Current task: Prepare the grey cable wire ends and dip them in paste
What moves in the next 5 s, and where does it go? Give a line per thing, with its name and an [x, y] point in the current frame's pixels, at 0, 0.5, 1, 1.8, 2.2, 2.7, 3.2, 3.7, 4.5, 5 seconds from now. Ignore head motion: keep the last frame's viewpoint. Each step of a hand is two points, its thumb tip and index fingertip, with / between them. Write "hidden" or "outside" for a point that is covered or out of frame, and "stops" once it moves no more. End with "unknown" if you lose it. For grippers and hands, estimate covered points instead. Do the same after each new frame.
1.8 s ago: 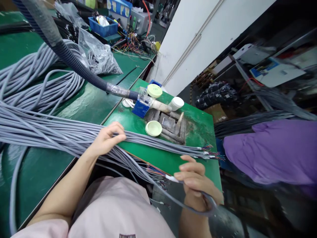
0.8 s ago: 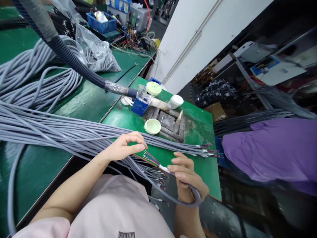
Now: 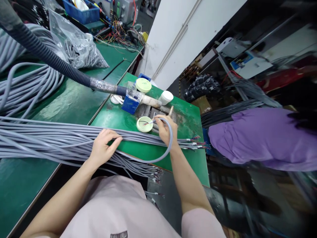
grey cable with coloured wire ends: [155, 161] [154, 160] [152, 143] [162, 161] [164, 203] [165, 210] [163, 210] [170, 205] hidden hidden
left hand: [120, 139]/[122, 139] [120, 138]/[121, 139] [119, 139]/[121, 138] [126, 139]/[129, 138] [166, 167]/[169, 166] [169, 173]/[166, 177] [170, 168]/[167, 174] [163, 165]/[163, 162] unknown
right hand: [157, 119]/[153, 119] [154, 118]/[151, 119] [174, 109]/[170, 110] [178, 122]/[173, 118] [165, 181]/[164, 177] [165, 190]/[167, 181] [167, 186]/[163, 173] [181, 199]/[180, 191] [134, 178]/[125, 165] [191, 150]/[184, 145]

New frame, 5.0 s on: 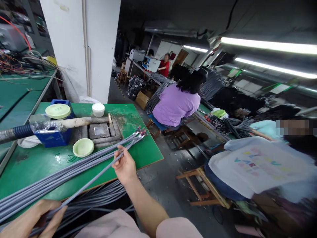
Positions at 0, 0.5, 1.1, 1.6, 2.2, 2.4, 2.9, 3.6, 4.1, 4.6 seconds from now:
grey cable with coloured wire ends: [89, 183] [118, 188] [101, 234] [99, 236] [101, 223] [101, 234] stops
right hand: [125, 147]/[119, 147] [114, 180]/[106, 183] [105, 193]/[103, 200] [106, 189]/[102, 193] [103, 184]/[102, 189] [106, 176]/[104, 185] [105, 175]/[104, 183] [105, 174]/[107, 182] [104, 174]/[107, 182] [103, 176]/[103, 185]

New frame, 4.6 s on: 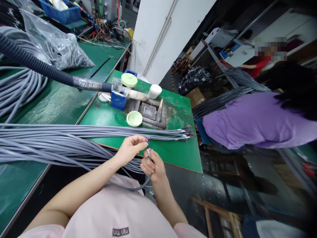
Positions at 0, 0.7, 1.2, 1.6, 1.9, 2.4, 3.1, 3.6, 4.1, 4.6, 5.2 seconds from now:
grey cable with coloured wire ends: [138, 188] [140, 178] [144, 165] [147, 155] [145, 155] [147, 150] [147, 148] [146, 153] [144, 155] [148, 150] [148, 149]
left hand: [149, 143]/[146, 145] [148, 148]/[144, 150] [140, 141]/[138, 139] [125, 138]/[123, 139] stops
right hand: [150, 150]/[146, 156] [149, 148]/[146, 144] [150, 137]/[148, 140] [140, 116]/[140, 121] [134, 117]/[135, 118] [153, 109]/[153, 111] [153, 111]/[153, 112] [143, 113]/[144, 116] [136, 117]/[137, 118] [153, 111]/[154, 112] [153, 112]/[154, 113]

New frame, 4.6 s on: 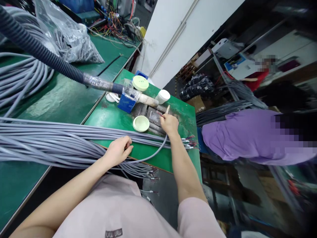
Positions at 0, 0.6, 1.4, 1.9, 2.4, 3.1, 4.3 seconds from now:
grey cable with coloured wire ends: [151, 156] [150, 155] [143, 177] [145, 170] [144, 178] [142, 193] [145, 196]
left hand: [131, 146]/[130, 147] [131, 146]/[130, 146] [145, 146]/[143, 141] [138, 144]/[138, 146] [145, 159]/[148, 155] [153, 173]/[152, 171] [151, 170]/[153, 169]
right hand: [161, 117]/[161, 118] [160, 118]/[160, 119] [145, 142]/[141, 144] [142, 153]/[139, 155] [146, 157]/[142, 164] [177, 145]/[168, 150] [154, 160]/[150, 155]

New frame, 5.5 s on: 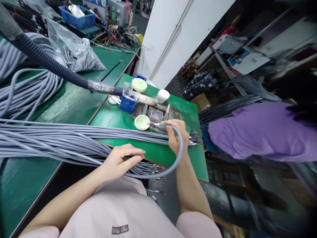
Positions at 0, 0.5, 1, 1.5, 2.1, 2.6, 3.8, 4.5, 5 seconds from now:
grey cable with coloured wire ends: [161, 175] [153, 162] [152, 159] [154, 138] [154, 132] [158, 172] [159, 176] [160, 176] [157, 190]
left hand: [141, 158]/[146, 154] [132, 154]/[137, 152] [129, 151]/[135, 150] [133, 145]/[138, 142] [135, 140]/[140, 136] [145, 141]/[148, 146] [151, 158]/[152, 166] [151, 157]/[151, 166] [146, 152]/[148, 148]
right hand: [169, 126]/[163, 123] [153, 117]/[150, 116] [150, 115]/[147, 116] [171, 107]/[168, 108] [167, 108]/[165, 108] [166, 137]/[162, 131] [151, 170]/[149, 169] [153, 169]/[149, 170] [176, 180]/[174, 188]

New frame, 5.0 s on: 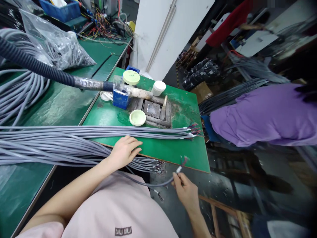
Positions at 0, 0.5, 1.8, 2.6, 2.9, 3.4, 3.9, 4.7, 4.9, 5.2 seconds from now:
grey cable with coloured wire ends: hidden [151, 140] [139, 194] [141, 197] [144, 198] [142, 197] [143, 181] [150, 163] [151, 158] [150, 157]
left hand: [141, 149]/[144, 144] [141, 139]/[141, 138] [146, 145]/[142, 146] [146, 142]/[143, 145] [144, 148]/[143, 146] [145, 149]/[142, 149] [145, 150]/[143, 149] [137, 143]/[137, 140] [132, 146]/[133, 138] [131, 147]/[134, 139]
right hand: [174, 174]/[173, 182] [156, 152]/[148, 149] [151, 162]/[144, 164] [151, 163]/[144, 168] [149, 165]/[143, 171] [148, 165]/[142, 171] [143, 161]/[147, 148] [151, 127]/[154, 134] [142, 115]/[144, 120] [137, 116]/[139, 119]

